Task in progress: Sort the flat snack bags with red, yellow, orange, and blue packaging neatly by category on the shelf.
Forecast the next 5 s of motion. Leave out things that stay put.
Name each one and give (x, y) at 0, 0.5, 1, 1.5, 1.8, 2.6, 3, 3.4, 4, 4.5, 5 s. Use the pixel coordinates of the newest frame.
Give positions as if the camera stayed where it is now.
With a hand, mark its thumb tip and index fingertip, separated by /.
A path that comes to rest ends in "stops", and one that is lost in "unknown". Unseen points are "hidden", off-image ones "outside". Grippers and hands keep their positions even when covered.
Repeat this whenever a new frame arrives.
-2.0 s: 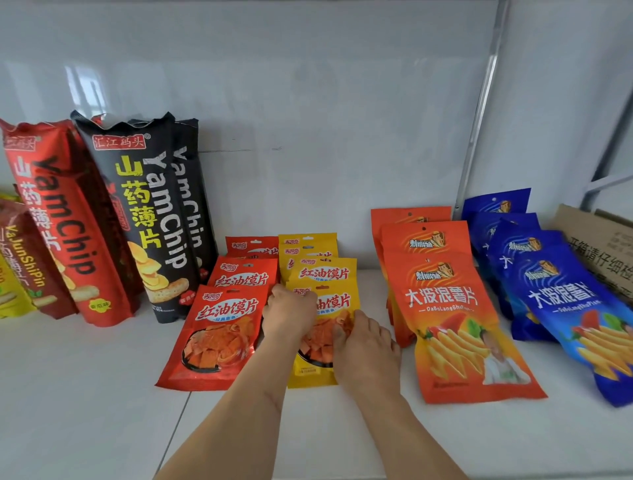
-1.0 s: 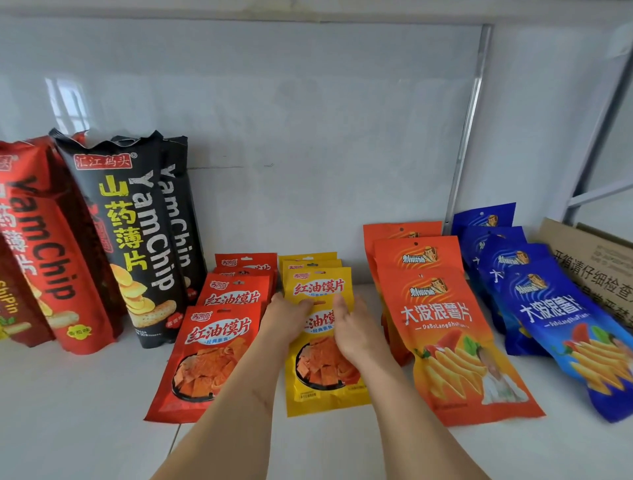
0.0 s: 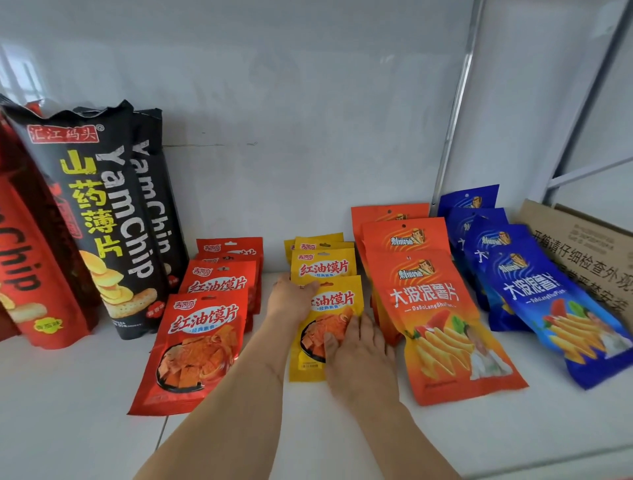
stack of flat red snack bags: (203, 329) (203, 329) (216, 324) (218, 327) (225, 324) (240, 319) (244, 318) (245, 317) (233, 319) stops
tall black YamChip bag: (95, 220) (95, 220) (95, 220) (95, 220) (95, 220) (95, 220) (95, 220) (95, 220) (95, 220) (92, 220) (108, 214)
tall red YamChip bag: (22, 247) (22, 247) (22, 247) (22, 247) (22, 247) (22, 247) (22, 247) (22, 247) (22, 247) (22, 247) (4, 216)
left hand: (318, 280)/(302, 280) (309, 283)/(295, 286) (198, 314)/(168, 301) (198, 317)/(182, 312) (211, 309)/(193, 300) (225, 297)/(199, 293) (228, 297)/(204, 287) (227, 305)/(204, 290) (144, 313)/(145, 293) (31, 297)/(10, 279) outside
right hand: (332, 330)/(357, 308) (332, 330)/(358, 307) (272, 311)/(290, 289) (224, 281)/(234, 289) (234, 280)/(243, 282) (251, 274)/(260, 274) (253, 274)/(269, 271) (251, 278)/(270, 276) (190, 263)/(219, 246) (87, 296)/(148, 268) (80, 310)/(163, 267)

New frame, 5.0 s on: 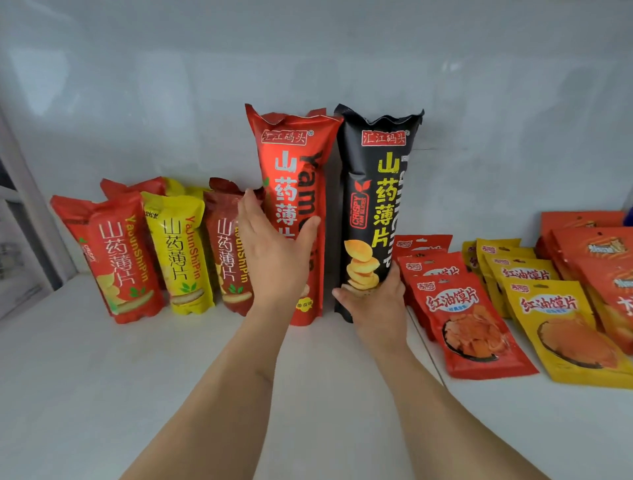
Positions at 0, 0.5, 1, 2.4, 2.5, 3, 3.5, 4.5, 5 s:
tall black YamChip bag: (375, 210) (390, 211) (386, 216) stops
tall red YamChip bag: (294, 208) (299, 203) (306, 208) (304, 217) stops
small maroon yam chip bag: (228, 252) (228, 252) (228, 252) (240, 250) (242, 250) (253, 245) (252, 246) (231, 239) (229, 251)
small yellow yam chip bag: (180, 253) (180, 253) (180, 253) (196, 254) (196, 254) (193, 257) (193, 257) (193, 257) (196, 248)
small red yam chip bag: (117, 257) (117, 257) (117, 257) (117, 257) (117, 257) (117, 257) (117, 257) (117, 257) (139, 260)
left hand: (313, 216)/(246, 189) (331, 205)/(260, 166) (329, 200)/(262, 157) (192, 210)/(177, 192) (185, 208)/(172, 193) (219, 164)/(218, 156) (235, 186)/(228, 188) (189, 186)/(181, 187) (108, 176)/(75, 152)
right hand: (331, 292)/(390, 259) (347, 291)/(399, 264) (350, 293)/(404, 260) (217, 299)/(268, 270) (215, 293)/(271, 265) (219, 285)/(276, 262) (221, 286)/(277, 261) (172, 275)/(226, 241) (158, 290)/(217, 266)

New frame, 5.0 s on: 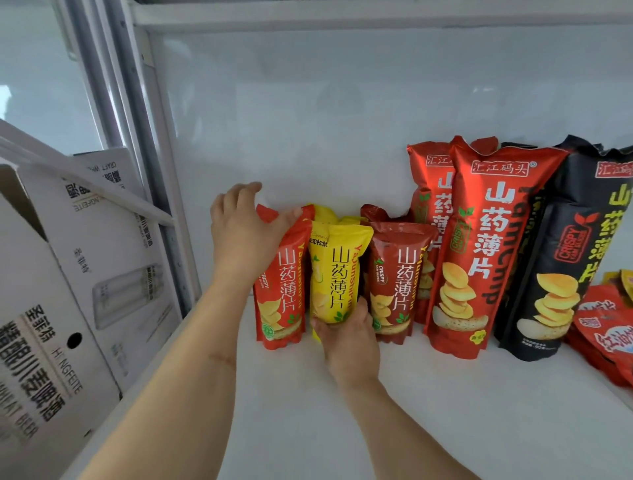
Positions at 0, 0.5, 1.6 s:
left hand: (297, 206)/(257, 181) (293, 254)/(232, 215) (287, 298)/(266, 269)
right hand: (312, 317)/(361, 293) (322, 324)/(362, 299) (326, 327)/(369, 299)

